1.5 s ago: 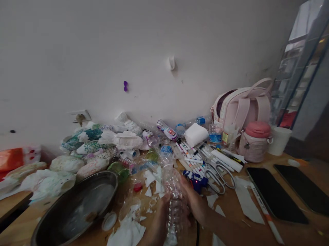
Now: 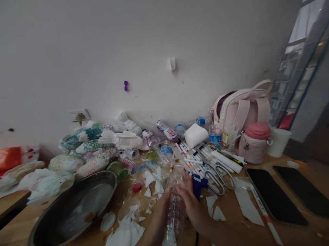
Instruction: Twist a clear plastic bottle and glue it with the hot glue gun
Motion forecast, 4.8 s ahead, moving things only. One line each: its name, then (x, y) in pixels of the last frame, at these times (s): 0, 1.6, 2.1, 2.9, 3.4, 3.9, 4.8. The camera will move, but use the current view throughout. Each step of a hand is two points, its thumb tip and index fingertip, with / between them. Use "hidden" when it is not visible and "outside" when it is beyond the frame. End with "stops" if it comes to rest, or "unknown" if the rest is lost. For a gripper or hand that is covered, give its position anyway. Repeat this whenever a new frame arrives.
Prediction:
clear ribbed plastic bottle: (175, 204) (174, 204) (173, 205) (171, 205) (171, 204) (170, 208) (178, 180)
left hand: (170, 188)/(175, 186) (167, 188)/(175, 186) (172, 194)/(177, 192) (171, 190)/(178, 191) (165, 183)/(180, 188) (167, 185)/(179, 187) unknown

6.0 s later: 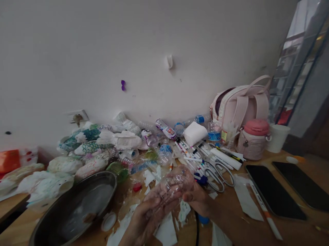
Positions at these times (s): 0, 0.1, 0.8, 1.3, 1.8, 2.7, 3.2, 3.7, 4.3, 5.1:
clear ribbed plastic bottle: (168, 191) (169, 189) (166, 190) (170, 194) (164, 179) (162, 175) (156, 173) (159, 170) (160, 170) (162, 171)
blue hot glue gun: (199, 179) (199, 179) (199, 179) (199, 179) (199, 179) (204, 170) (205, 178) (201, 182) (199, 186) (198, 185)
left hand: (162, 200)/(169, 182) (163, 199)/(168, 182) (171, 200)/(175, 193) (181, 206)/(186, 195) (163, 186)/(165, 180) (151, 183)/(152, 181) (145, 185)/(147, 185) (145, 185)/(147, 182) (148, 184)/(150, 183) (149, 184)/(150, 186)
right hand: (182, 199)/(175, 166) (182, 196)/(177, 167) (184, 186)/(177, 170) (180, 182)/(174, 165) (177, 187)/(183, 197) (197, 175)/(196, 177) (191, 182)/(192, 189) (193, 196)/(187, 191) (193, 201)/(190, 199) (189, 194)/(193, 201)

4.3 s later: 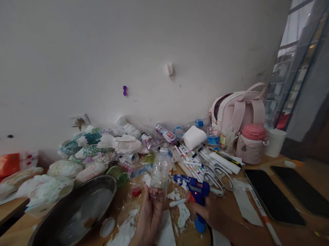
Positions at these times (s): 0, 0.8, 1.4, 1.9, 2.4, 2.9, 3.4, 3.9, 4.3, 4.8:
right hand: (192, 205)/(189, 204) (188, 199)/(192, 206) (187, 199)/(193, 206) (187, 200)/(192, 207) (187, 199)/(195, 210) (188, 198)/(194, 210) (188, 196)/(192, 207) (189, 195)/(192, 203) (187, 197)/(192, 206) (186, 196)/(192, 207)

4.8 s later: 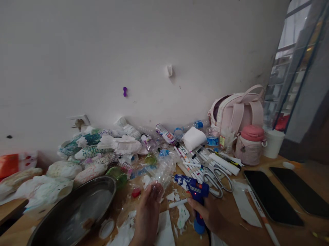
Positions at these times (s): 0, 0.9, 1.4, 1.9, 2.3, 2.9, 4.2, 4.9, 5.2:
clear ribbed plastic bottle: (162, 175) (163, 176) (161, 175) (163, 178) (164, 178) (163, 176) (165, 180) (164, 177) (166, 183)
left hand: (150, 187)/(154, 185) (159, 189)/(161, 185) (162, 189)/(165, 185) (167, 194)/(171, 188) (165, 195)/(172, 186) (156, 183)/(157, 178) (172, 198)/(177, 188) (165, 190)/(166, 183) (157, 185)/(162, 184)
right hand: (186, 197)/(192, 208) (187, 197)/(189, 203) (188, 198)/(193, 207) (189, 197)/(192, 205) (189, 195)/(189, 197) (188, 197)/(188, 202) (190, 194)/(192, 202) (188, 196)/(188, 199) (187, 199)/(189, 205)

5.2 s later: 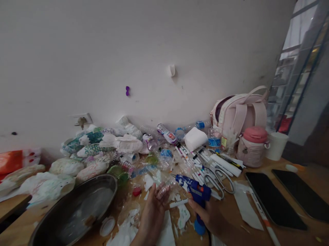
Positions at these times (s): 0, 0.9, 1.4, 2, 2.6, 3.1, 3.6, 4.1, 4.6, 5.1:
clear ribbed plastic bottle: (168, 182) (164, 178) (163, 176) (164, 178) (164, 177) (162, 175) (163, 176) (163, 175) (162, 175) (165, 172)
left hand: (158, 184)/(163, 184) (166, 187)/(167, 183) (164, 189)/(167, 183) (167, 194)/(172, 184) (167, 193)/(172, 185) (164, 190)/(167, 183) (167, 193)/(171, 184) (162, 194)/(170, 185) (164, 190)/(168, 183) (156, 181)/(159, 177)
right hand: (188, 200)/(190, 205) (189, 198)/(190, 203) (189, 198)/(193, 205) (192, 195)/(191, 201) (191, 195)/(189, 194) (190, 198)/(189, 200) (190, 197)/(189, 197) (191, 197)/(191, 201) (190, 198)/(191, 203) (188, 199)/(189, 205)

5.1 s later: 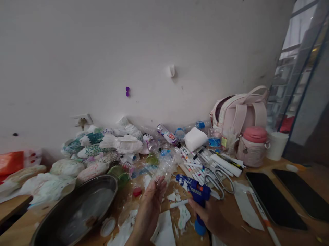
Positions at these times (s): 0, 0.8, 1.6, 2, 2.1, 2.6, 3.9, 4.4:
clear ribbed plastic bottle: (164, 172) (163, 176) (166, 178) (168, 176) (167, 177) (169, 179) (168, 177) (165, 177)
left hand: (156, 182)/(159, 178) (163, 187)/(162, 182) (164, 186)/(165, 188) (159, 184)/(160, 190) (159, 184)/(159, 191) (168, 190)/(160, 191) (158, 189)/(158, 179) (172, 195)/(166, 187)
right hand: (188, 199)/(189, 205) (190, 198)/(191, 204) (190, 196)/(190, 200) (190, 196)/(189, 198) (190, 196)/(189, 201) (190, 195)/(188, 197) unknown

